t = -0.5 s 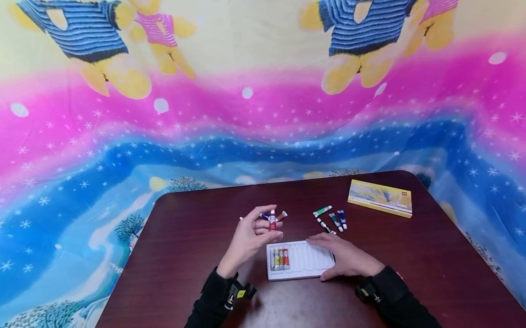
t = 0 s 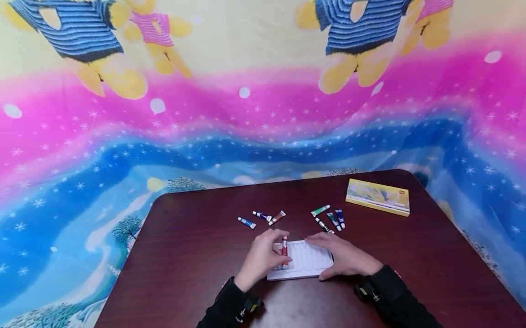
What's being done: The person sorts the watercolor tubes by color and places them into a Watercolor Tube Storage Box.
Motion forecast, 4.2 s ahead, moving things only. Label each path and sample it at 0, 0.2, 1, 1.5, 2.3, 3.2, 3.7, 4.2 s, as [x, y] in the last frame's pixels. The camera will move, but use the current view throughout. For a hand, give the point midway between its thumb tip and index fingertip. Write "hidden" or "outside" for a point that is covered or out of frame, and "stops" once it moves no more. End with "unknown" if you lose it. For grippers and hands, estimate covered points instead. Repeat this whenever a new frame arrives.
brown paint tube: [278, 217] [278, 217] [278, 217] [278, 217] [278, 217] [278, 217] [275, 225] [270, 229]
left hand: [292, 247] [293, 252] [295, 255] [295, 255] [286, 263] [287, 252] [276, 235] [267, 234]

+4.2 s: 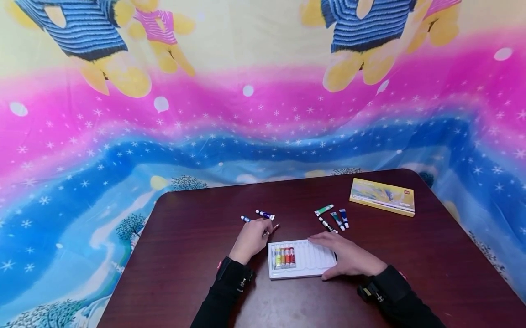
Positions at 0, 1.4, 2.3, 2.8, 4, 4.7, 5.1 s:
purple paint tube: [265, 214] [265, 214] [262, 220] [260, 223] [276, 231] [297, 253] [297, 258]
left hand: [270, 233] [281, 261] [267, 225] [263, 226] [279, 230] [299, 253] [302, 254]

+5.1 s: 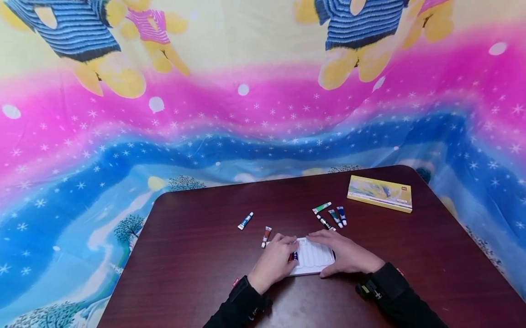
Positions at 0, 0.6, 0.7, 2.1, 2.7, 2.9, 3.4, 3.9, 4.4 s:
light blue paint tube: [246, 220] [246, 220] [246, 220] [246, 220] [246, 220] [248, 217] [244, 231] [243, 233] [259, 225]
left hand: [300, 252] [300, 252] [303, 254] [283, 261] [267, 231] [253, 225] [244, 234] [246, 231] [264, 224]

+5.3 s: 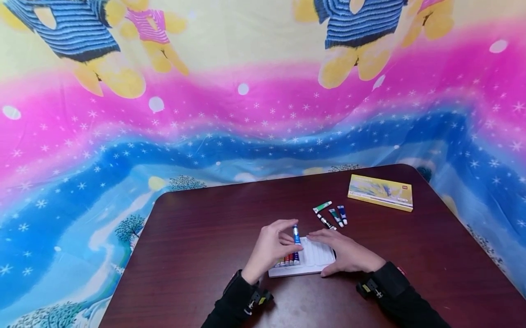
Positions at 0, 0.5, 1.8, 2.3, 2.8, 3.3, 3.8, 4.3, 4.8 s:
light blue paint tube: [297, 235] [299, 244] [300, 253] stops
dark blue paint tube: [343, 214] [343, 214] [343, 214] [343, 214] [343, 214] [343, 214] [343, 215] [350, 224] [358, 216]
left hand: [301, 234] [303, 242] [306, 253] [302, 257] [286, 259] stops
right hand: [314, 255] [314, 256] [315, 255] [314, 255] [314, 255] [326, 233] [347, 227] [354, 230] [360, 218]

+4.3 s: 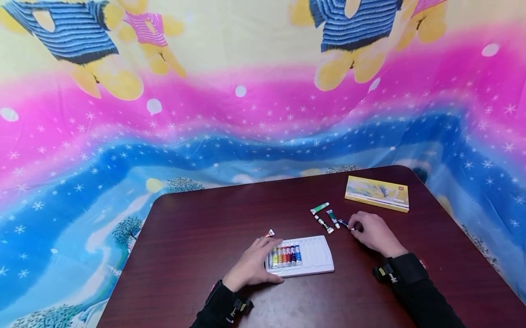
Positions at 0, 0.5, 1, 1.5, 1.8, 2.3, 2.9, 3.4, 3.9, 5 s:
dark blue paint tube: [347, 225] [354, 217] [346, 218] [344, 216] [341, 216] [307, 230] [300, 240] [303, 248] [303, 252] [304, 254]
right hand: [351, 230] [357, 219] [345, 215] [343, 206] [337, 210] [304, 230] [298, 241] [300, 248] [300, 251] [302, 254]

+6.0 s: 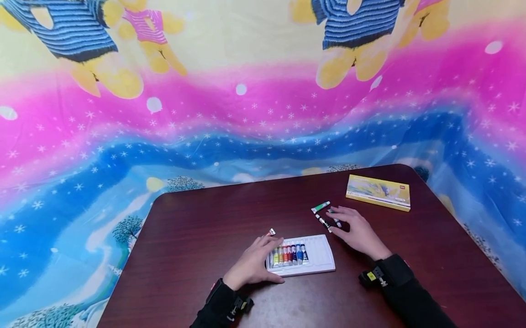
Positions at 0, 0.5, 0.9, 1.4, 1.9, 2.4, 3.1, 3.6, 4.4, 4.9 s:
dark green paint tube: [334, 219] [333, 216] [331, 215] [334, 219] [338, 221] [341, 216] [322, 221] [322, 221] [322, 221] hidden
light green paint tube: [321, 207] [321, 207] [321, 207] [321, 207] [321, 207] [321, 207] [315, 207] [323, 201] [326, 197] [311, 211]
right hand: [330, 222] [331, 227] [329, 229] [332, 228] [338, 225] [342, 220] [316, 208] [323, 201] [324, 194] [310, 213]

